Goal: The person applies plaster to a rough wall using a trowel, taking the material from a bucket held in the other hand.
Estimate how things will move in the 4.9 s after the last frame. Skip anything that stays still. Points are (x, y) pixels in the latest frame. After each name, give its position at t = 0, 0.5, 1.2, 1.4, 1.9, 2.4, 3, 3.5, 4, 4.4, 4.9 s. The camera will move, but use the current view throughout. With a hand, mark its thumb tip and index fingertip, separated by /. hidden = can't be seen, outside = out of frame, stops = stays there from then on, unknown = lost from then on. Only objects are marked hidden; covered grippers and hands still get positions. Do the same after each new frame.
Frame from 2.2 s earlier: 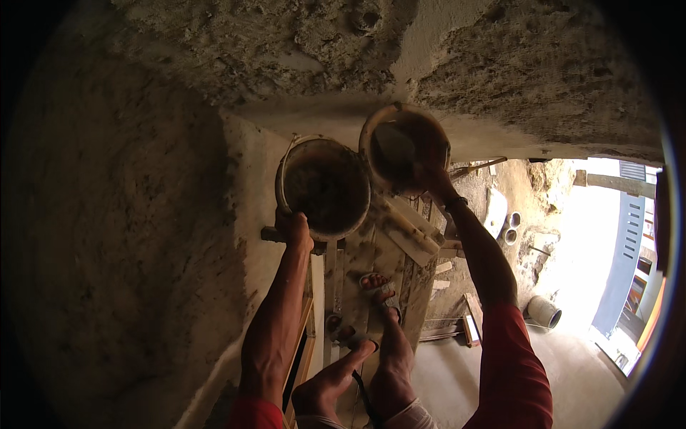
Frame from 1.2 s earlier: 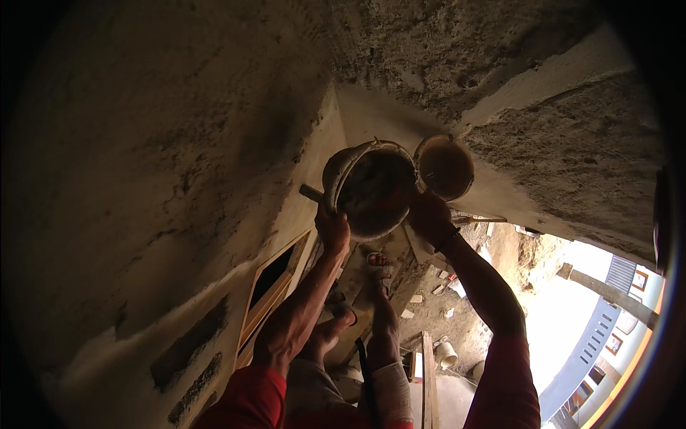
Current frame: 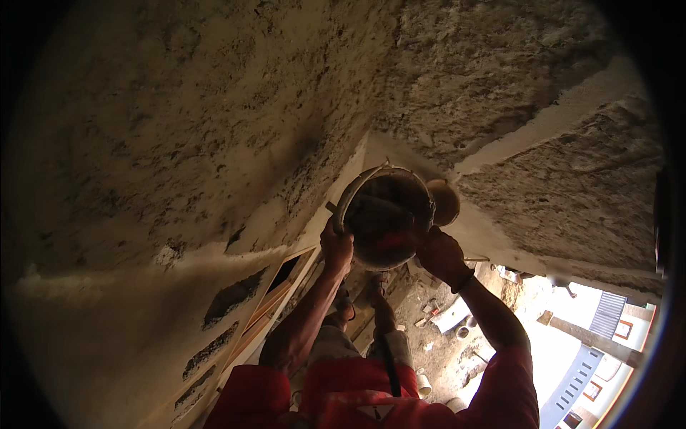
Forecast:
plaster bucket with handle: (385, 217) (391, 222) (374, 258) (377, 267) (379, 274) (396, 277) (394, 277) (400, 282) (398, 260) stops
wooden-handled metal trowel: (388, 222) (402, 232) (382, 247) (380, 272) (392, 271) (407, 279) (415, 272) (405, 287) (392, 264) (411, 264) (414, 267)
left hand: (349, 236)/(344, 218) (353, 242)/(348, 221) (336, 271)/(336, 249) (337, 277)/(339, 256) (343, 284)/(342, 262) (358, 288)/(358, 264) (360, 291)/(356, 268) (362, 295)/(360, 270) (358, 283)/(352, 258) stops
right hand: (417, 246)/(409, 236) (424, 256)/(423, 239) (402, 270)/(402, 255) (390, 291)/(390, 283) (400, 299)/(409, 295) (415, 312)/(419, 298) (413, 299)/(426, 286) (418, 303)/(422, 304) (395, 293)/(397, 286) (419, 297)/(420, 282) (433, 285)/(434, 270)

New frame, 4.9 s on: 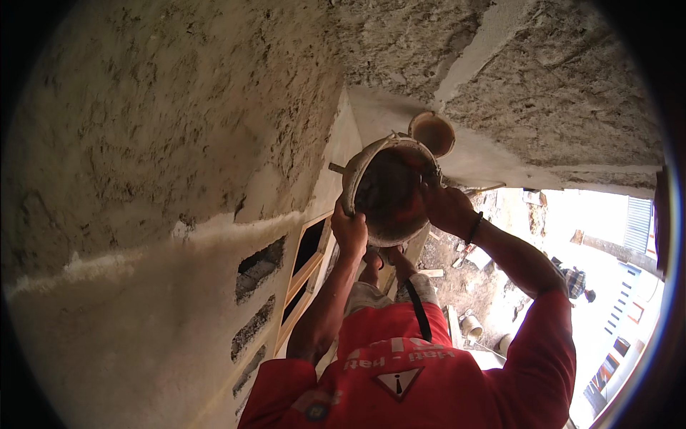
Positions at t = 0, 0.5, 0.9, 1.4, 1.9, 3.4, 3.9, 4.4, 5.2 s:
plaster bucket with handle: (391, 191) (398, 202) (399, 194) (406, 197) (408, 195) (352, 215) (315, 284) (315, 290) (314, 306)
wooden-handled metal trowel: (405, 192) (406, 209) (411, 205) (420, 200) (420, 197) (407, 188) (361, 178) (344, 184) (301, 180)
left hand: (360, 217)/(350, 198) (365, 223)/(360, 205) (369, 215)/(363, 196) (372, 216)/(367, 197) (379, 208)/(371, 183) (332, 240)/(321, 225) (299, 308)/(287, 297) (301, 316)/(289, 306) (304, 331)/(292, 322)
right hand: (428, 205)/(425, 191) (430, 228)/(425, 217) (424, 230)/(419, 222) (435, 225)/(430, 211) (428, 200)/(425, 191) (418, 220)/(409, 215) (345, 191)/(350, 185) (331, 208)/(334, 200) (291, 202)/(293, 196)

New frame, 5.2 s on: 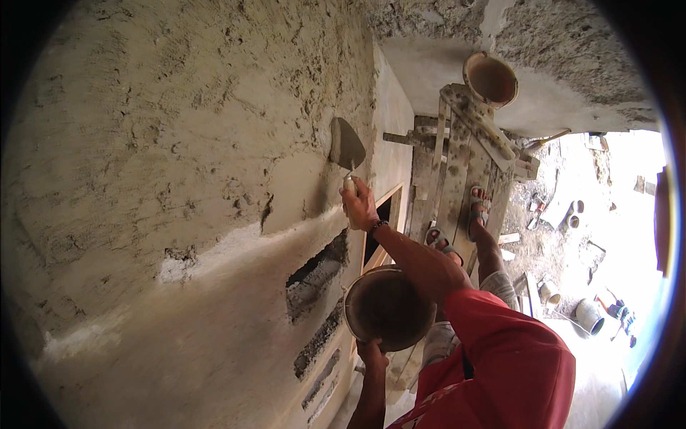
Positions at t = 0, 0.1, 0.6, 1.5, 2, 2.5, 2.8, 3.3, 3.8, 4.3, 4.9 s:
plaster bucket with handle: (389, 308) (390, 306) (395, 284) (404, 282) (417, 223) (440, 228) (452, 240) (463, 243) (443, 227) (390, 252) (378, 311)
wooden-handled metal trowel: (348, 159) (347, 161) (384, 147) (380, 184) (422, 210) (446, 217) (474, 228) (467, 249) (442, 266) (496, 182) (313, 147)
left hand: (380, 339)/(365, 330) (380, 336)/(366, 327) (378, 316)/(364, 304) (389, 315)/(372, 299) (395, 269)/(378, 249) (397, 269)/(378, 243) (412, 271)/(397, 245) (418, 271)/(405, 238) (402, 268)/(388, 237) (374, 290)/(355, 269) (370, 343)/(356, 331)
right hand: (342, 189)/(343, 180) (341, 193)/(341, 186) (392, 186)/(384, 173) (395, 240)/(397, 211) (460, 231)/(453, 216) (478, 251)/(468, 231) (500, 264)/(499, 244) (494, 272)/(485, 259) (469, 289)/(455, 279) (515, 236)/(497, 218) (333, 200)/(340, 178)

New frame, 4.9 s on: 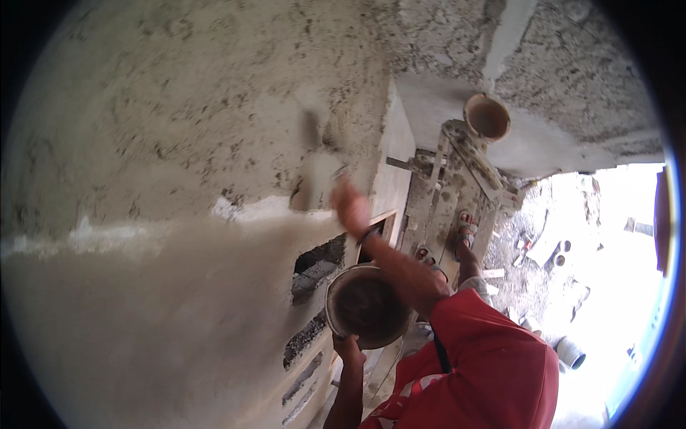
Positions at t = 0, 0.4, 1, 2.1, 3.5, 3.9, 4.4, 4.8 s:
plaster bucket with handle: (369, 307) (370, 313) (371, 319) (387, 299) (382, 293) (392, 271) (379, 290) (402, 278)
wooden-handled metal trowel: (336, 150) (387, 175) (344, 163) (386, 119) (338, 157) (492, 108) (351, 112) (406, 155)
left hand: (359, 336)/(347, 324) (356, 344)/(344, 333) (360, 348)/(346, 337) (366, 331)/(351, 318) (367, 321)/(354, 309) (372, 299)/(360, 284) (367, 317)/(350, 306) (389, 308)/(374, 299)
right hand: (345, 195)/(353, 178) (370, 203)/(372, 195) (335, 196)/(335, 186) (379, 133)/(384, 126) (340, 193)/(333, 184) (480, 132)/(479, 121) (349, 143)/(356, 129) (401, 178)/(401, 172)

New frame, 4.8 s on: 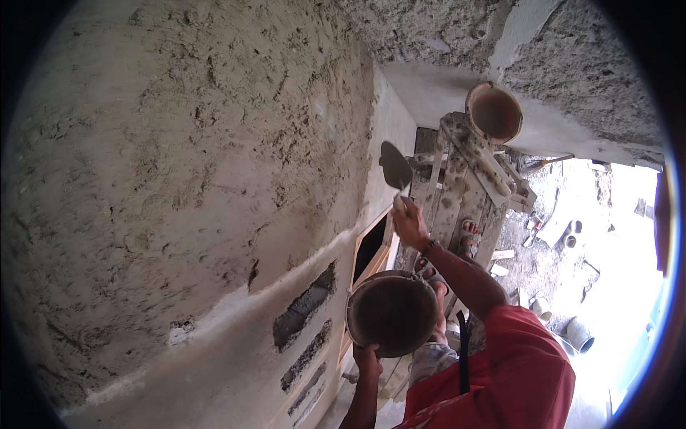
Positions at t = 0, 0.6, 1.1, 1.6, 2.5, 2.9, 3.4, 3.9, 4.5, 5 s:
plaster bucket with handle: (392, 313) (391, 321) (387, 316) (389, 300) (394, 286) (416, 283) (400, 304) (394, 310) (411, 326) (403, 329)
wooden-handled metal trowel: (398, 179) (353, 156) (332, 218) (527, 106) (434, 276) (414, 281) (418, 297) (382, 305) (405, 327) (417, 325)
left hand: (377, 346)/(363, 333) (379, 352)/(364, 340) (372, 344)/(358, 330) (370, 332)/(356, 316) (379, 321)/(363, 303) (383, 320)/(368, 295) (367, 333)/(346, 307) (348, 330)/(333, 307) (363, 339)/(349, 318) (360, 340)/(341, 319)
right hand: (391, 210)/(392, 199) (350, 191)/(354, 174) (339, 253)/(333, 237) (513, 148)/(512, 127) (453, 325)/(448, 304) (453, 312)/(446, 291) (448, 342)/(450, 318) (435, 346)/(426, 331) (450, 354)/(439, 329) (461, 357)/(453, 333)

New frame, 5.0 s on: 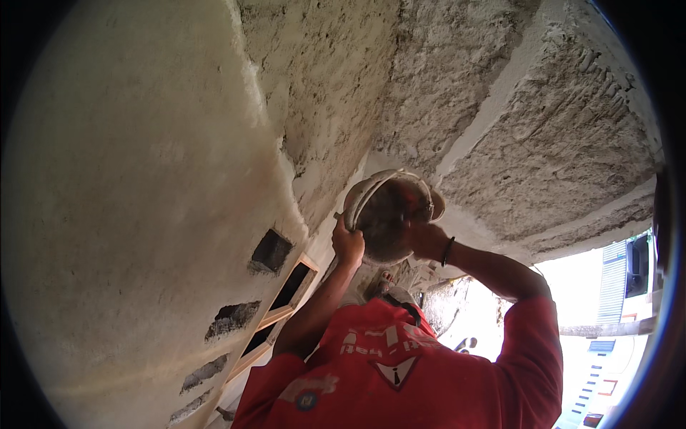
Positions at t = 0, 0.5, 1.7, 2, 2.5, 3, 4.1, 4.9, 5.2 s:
plaster bucket with handle: (388, 217) (383, 215) (394, 199) (386, 204) (376, 195) (350, 234) (324, 285) (327, 292) (326, 285)
wooden-handled metal trowel: (392, 222) (387, 219) (398, 227) (387, 226) (378, 211) (420, 191) (376, 145) (365, 145) (360, 146)
left hand: (355, 231)/(349, 213) (353, 231)/(343, 213) (368, 223)/(355, 200) (359, 220)/(346, 199) (349, 218)/(339, 198) (327, 251)/(315, 235) (314, 301)/(299, 293) (315, 306)/(304, 299) (315, 299)/(300, 290)
right hand: (416, 248)/(410, 234) (408, 241)/(403, 229) (412, 237)/(403, 227) (405, 236)/(390, 233) (405, 231)/(382, 227) (429, 213)/(416, 206) (358, 161)/(366, 156) (355, 157)/(355, 156) (353, 159)/(351, 157)

